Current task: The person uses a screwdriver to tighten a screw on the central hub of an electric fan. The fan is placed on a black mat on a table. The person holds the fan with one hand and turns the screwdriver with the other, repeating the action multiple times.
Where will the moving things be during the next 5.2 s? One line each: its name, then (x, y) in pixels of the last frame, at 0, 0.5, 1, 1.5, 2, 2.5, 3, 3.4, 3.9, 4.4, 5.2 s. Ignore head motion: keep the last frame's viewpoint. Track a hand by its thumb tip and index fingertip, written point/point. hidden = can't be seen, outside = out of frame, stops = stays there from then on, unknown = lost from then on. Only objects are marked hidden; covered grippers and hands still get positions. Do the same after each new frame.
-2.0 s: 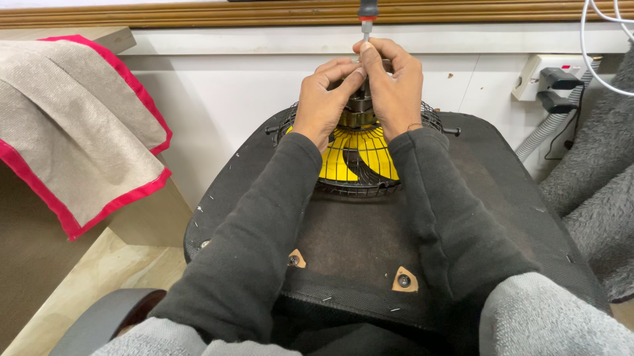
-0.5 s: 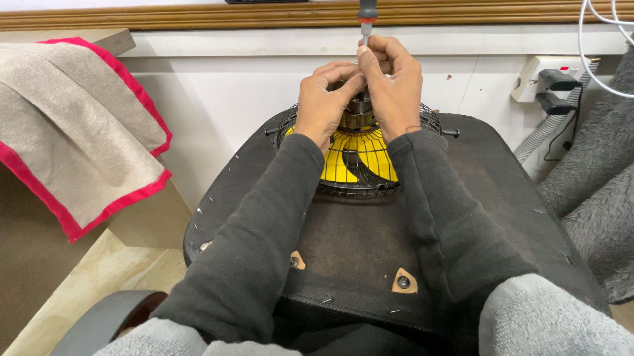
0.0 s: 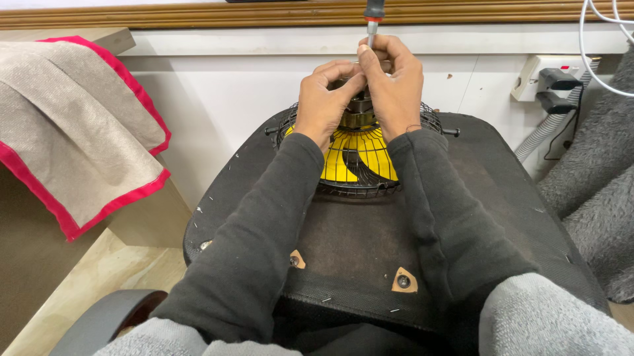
screwdriver with black and red handle: (372, 28) (367, 28) (370, 28) (365, 27) (368, 27) (364, 26) (412, 19) (425, 42) (443, 35) (461, 45) (468, 50)
left hand: (365, 76)/(363, 72) (364, 77)/(362, 71) (363, 78)/(363, 72) (363, 74)/(364, 70) (365, 77)/(364, 70) (364, 76)/(364, 71) (351, 67)/(357, 64) (312, 71)/(320, 65) (301, 107)/(302, 106) (297, 99)/(301, 131) (290, 109)/(284, 115)
right hand: (364, 51)/(361, 51) (361, 52)/(360, 53) (364, 51)/(362, 52) (363, 52)/(358, 55) (367, 50)/(359, 53) (364, 50)/(357, 56) (397, 37)/(387, 54) (424, 57)/(413, 70) (444, 50)/(430, 60) (460, 58)/(448, 69) (466, 64)/(453, 72)

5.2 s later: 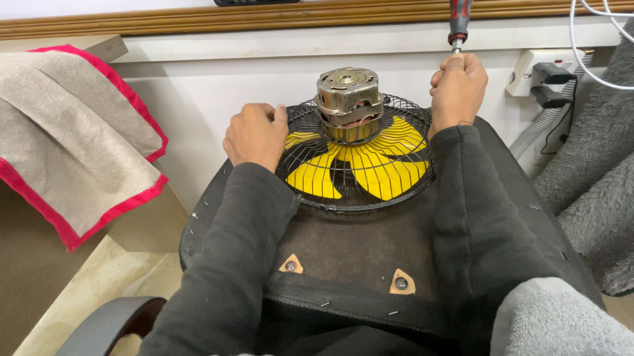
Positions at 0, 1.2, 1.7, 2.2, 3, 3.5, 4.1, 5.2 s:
screwdriver with black and red handle: (458, 44) (456, 37) (433, 39) (372, 25) (346, 32) stops
left hand: (280, 109)/(274, 115) (308, 138)/(293, 123) (313, 135)/(292, 126) (330, 73)/(339, 68) (345, 85)/(348, 74) stops
right hand: (456, 59)/(443, 68) (455, 53)/(442, 63) (428, 52)/(419, 59) (361, 40)/(353, 53) (343, 54)/(339, 63) (340, 60)/(350, 59) (341, 58)/(348, 59) (345, 55)/(347, 57)

